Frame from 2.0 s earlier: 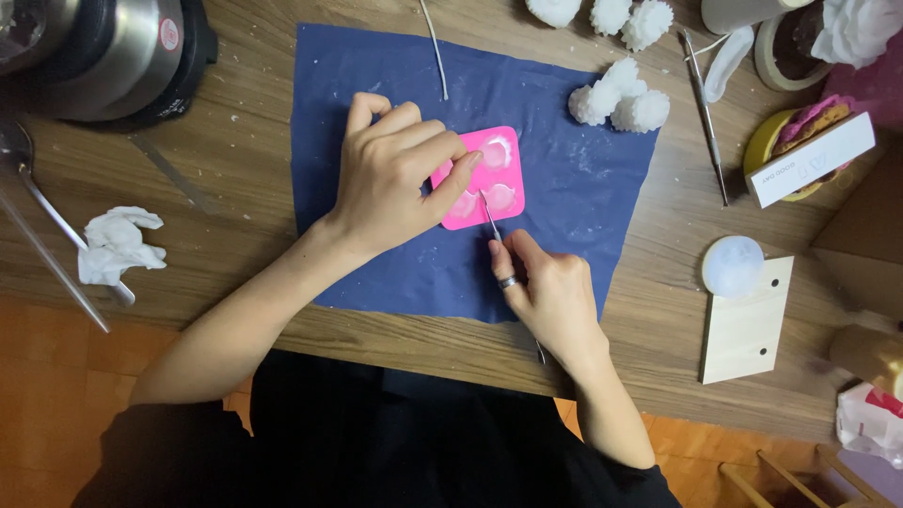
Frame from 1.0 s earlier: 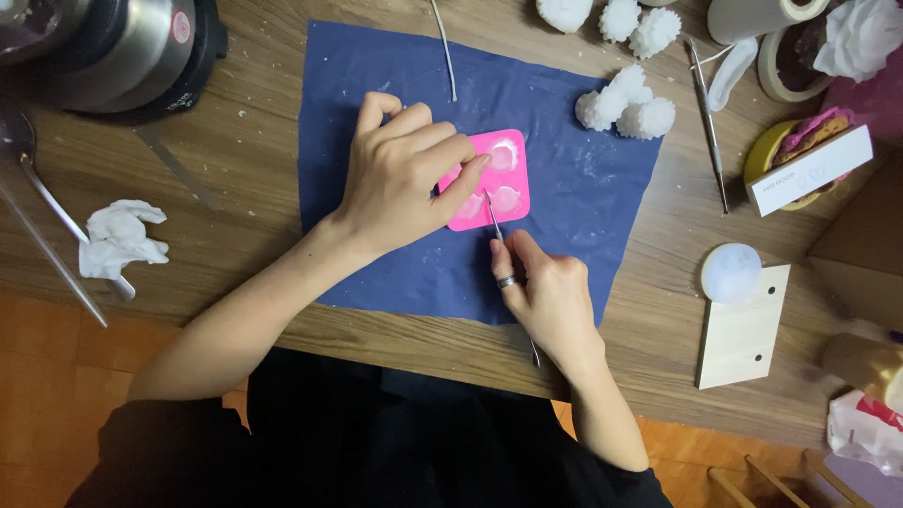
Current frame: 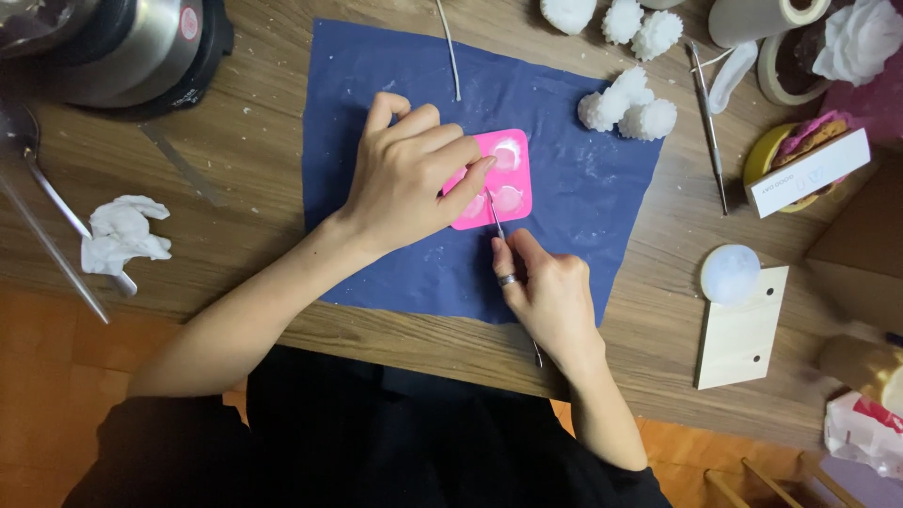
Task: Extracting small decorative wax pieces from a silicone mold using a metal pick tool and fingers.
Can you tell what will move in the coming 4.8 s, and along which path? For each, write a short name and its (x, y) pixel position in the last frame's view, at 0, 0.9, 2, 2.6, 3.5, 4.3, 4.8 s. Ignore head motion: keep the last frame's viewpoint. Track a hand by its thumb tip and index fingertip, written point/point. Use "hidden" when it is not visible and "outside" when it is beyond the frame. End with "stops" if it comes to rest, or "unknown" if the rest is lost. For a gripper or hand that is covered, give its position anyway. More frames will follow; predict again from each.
metal pick tool: (514, 277) (513, 277) (721, 248) (736, 276) outside (875, 404) (840, 436)
white wax flower: (569, 13) (569, 13) (569, 13) (569, 13) (674, 91) (612, 102) (652, 113)
left hand: (492, 146)/(460, 171) (490, 146)/(459, 169) (497, 159)/(509, 159) (616, 139)/(640, 98) (807, 223)/(880, 43) (873, 167)/(843, 142) (785, 133)/(756, 190)
right hand: (499, 247)/(519, 272) (498, 249)/(516, 272) (703, 236)/(730, 197) (778, 237)/(763, 211) outside (789, 298)/(765, 259) (792, 367)/(733, 334)

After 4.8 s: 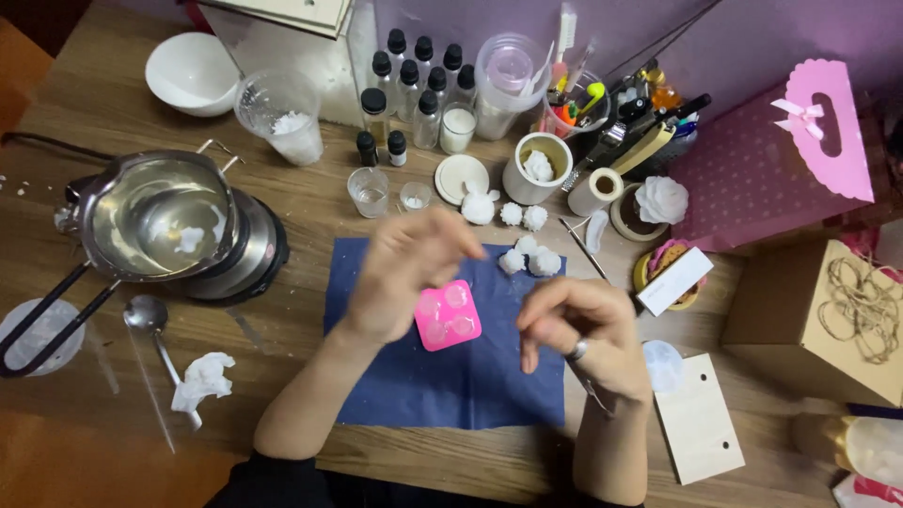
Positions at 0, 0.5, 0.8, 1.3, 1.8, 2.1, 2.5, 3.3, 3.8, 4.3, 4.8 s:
metal pick tool: (576, 367) (582, 329) (607, 325) (620, 336) (625, 332) (600, 307) (616, 330) (611, 329) (604, 327) (604, 332) (599, 326)
white wax flower: (471, 242) (491, 244) (506, 285) (520, 307) (528, 312) (516, 289) (517, 283) (516, 306) (518, 311) (520, 308) (516, 313)
left hand: (459, 235)/(480, 257) (509, 257)/(516, 223) (535, 308)/(530, 277) (532, 324)/(532, 300) (534, 317)/(540, 300) (510, 290)/(533, 259) (512, 297)/(531, 260) (531, 315)/(529, 291) (531, 317)/(532, 296) (522, 312)/(525, 287) (513, 316)/(523, 272)
right hand: (532, 330)/(520, 328) (513, 295)/(527, 274) (537, 304)/(541, 293) (551, 313)/(555, 300) (545, 315)/(550, 318) (596, 311)/(567, 252) (588, 314)/(564, 323) (548, 321)/(547, 318) (543, 314)/(543, 317) (545, 311)/(545, 318) (587, 324)/(581, 306)

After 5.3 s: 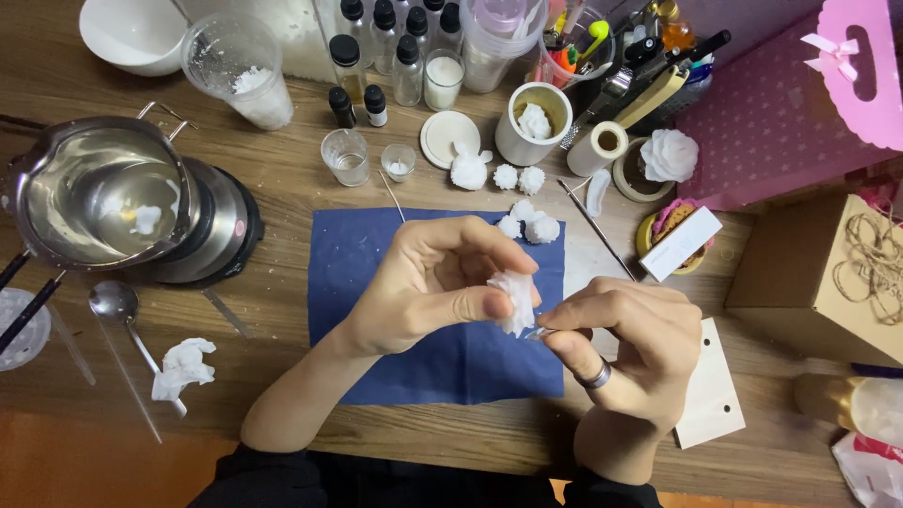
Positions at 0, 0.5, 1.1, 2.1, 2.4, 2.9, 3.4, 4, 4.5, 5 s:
metal pick tool: (586, 336) (621, 298) (612, 304) (593, 331) (591, 331) (598, 336) (595, 335) (602, 338) (588, 273) (560, 286)
white wax flower: (514, 301) (505, 283) (514, 281) (518, 317) (513, 299) (517, 306) (518, 300) (521, 302) (411, 207) (407, 193)
left hand: (511, 305)/(527, 271) (515, 296)/(514, 255) (518, 288)/(505, 260) (518, 318)/(530, 296) (521, 309)/(537, 271) (517, 306)/(539, 270) (527, 312)/(544, 250) (529, 315)/(545, 270) (422, 217)/(402, 193) (423, 202)/(407, 185)
right hand: (547, 337)/(552, 327) (593, 292)/(578, 280) (568, 302)/(580, 288) (557, 328)/(536, 315) (556, 334)/(535, 305) (561, 331)/(540, 311) (560, 332)/(538, 309) (565, 331)/(540, 314) (547, 252)/(533, 250) (502, 238)/(503, 239)

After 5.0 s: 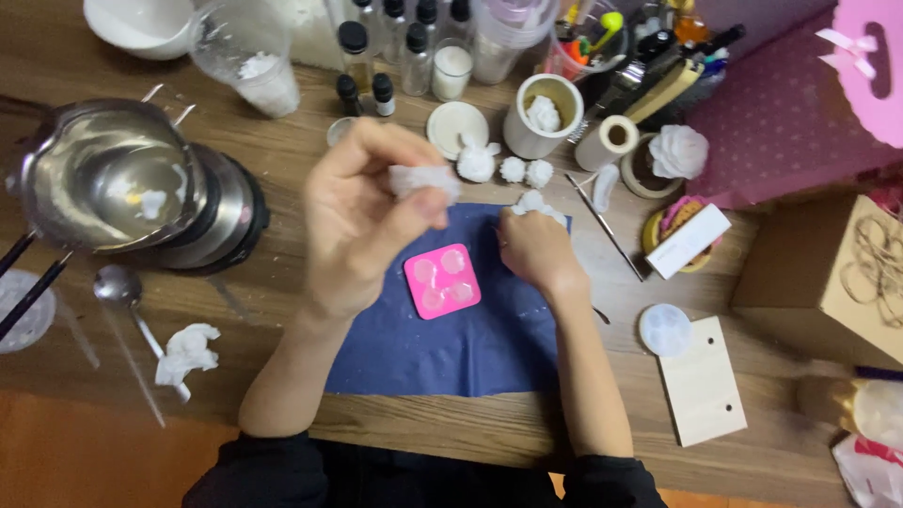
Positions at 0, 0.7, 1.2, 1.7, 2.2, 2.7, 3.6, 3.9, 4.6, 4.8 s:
metal pick tool: (567, 282) (539, 287) (519, 291) stops
white wax flower: (425, 183) (486, 224) (506, 399) (413, 407) (496, 463) (432, 439) (428, 345) (408, 354) (357, 390) (378, 384)
flat metal cutter blade: (229, 295) (229, 295) (229, 295) (229, 295) (229, 295) (332, 376) (490, 291) (438, 319) (384, 358) (405, 359)
left hand: (441, 193)/(425, 175) (502, 246)/(493, 212) (516, 439)/(520, 392) (427, 447)/(426, 404) (510, 506)/(514, 466) (445, 474)/(448, 435) (441, 350)/(450, 328) (437, 341)/(437, 344) (381, 377)/(388, 382) (404, 376)/(408, 383)
right hand: (510, 233)/(511, 234) (459, 257)/(450, 252) (314, 325)/(297, 317) (266, 394)/(240, 344) (271, 391)/(248, 338) (350, 435)/(332, 408) (504, 304)/(496, 315) (463, 325)/(462, 347) (325, 430)/(306, 394) (297, 442)/(264, 394)

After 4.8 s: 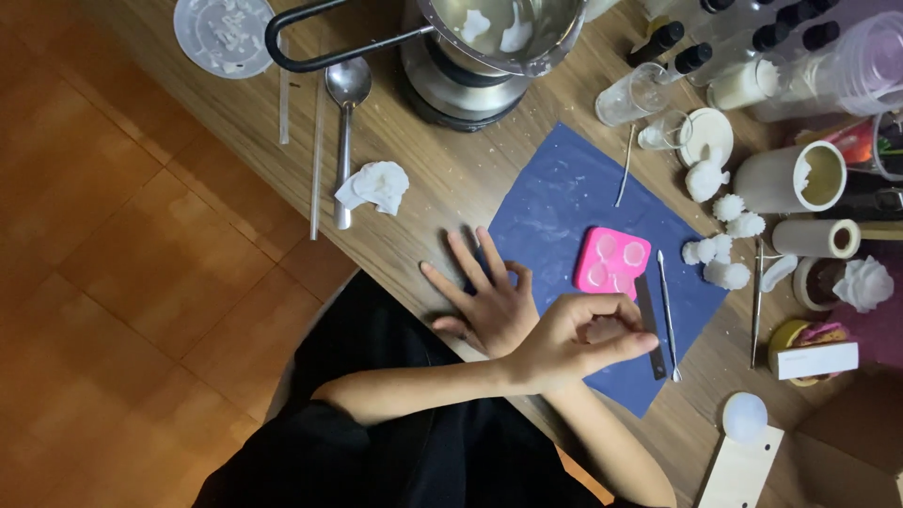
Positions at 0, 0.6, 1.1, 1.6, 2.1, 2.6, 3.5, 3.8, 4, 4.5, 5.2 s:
white wax flower: (601, 332) (592, 331) (591, 329) (592, 332) (590, 326) (587, 324) (591, 335) (572, 346) (550, 362) (514, 322) (524, 319)
flat metal cutter blade: (649, 326) (644, 330) (643, 328) (641, 327) (637, 322) (635, 320) (637, 330) (622, 338) (597, 352) (555, 303) (557, 299)
left hand: (650, 342)/(638, 348) (648, 343)/(639, 346) (643, 340)/(637, 340) (641, 342)/(634, 345) (634, 335)/(626, 340) (633, 332)/(628, 335) (634, 345)/(626, 349) (638, 358)/(628, 359) (603, 376)/(605, 375) (564, 323)/(559, 327) (572, 317)/(571, 322)
right hand: (426, 326)/(420, 265) (482, 195)/(501, 138) (477, 234)/(493, 177) (463, 242)/(475, 177) (517, 178)/(506, 130) (494, 222)/(478, 180) (460, 177)/(476, 189) (556, 153)/(553, 153) (666, 27)/(652, 64) outside outside

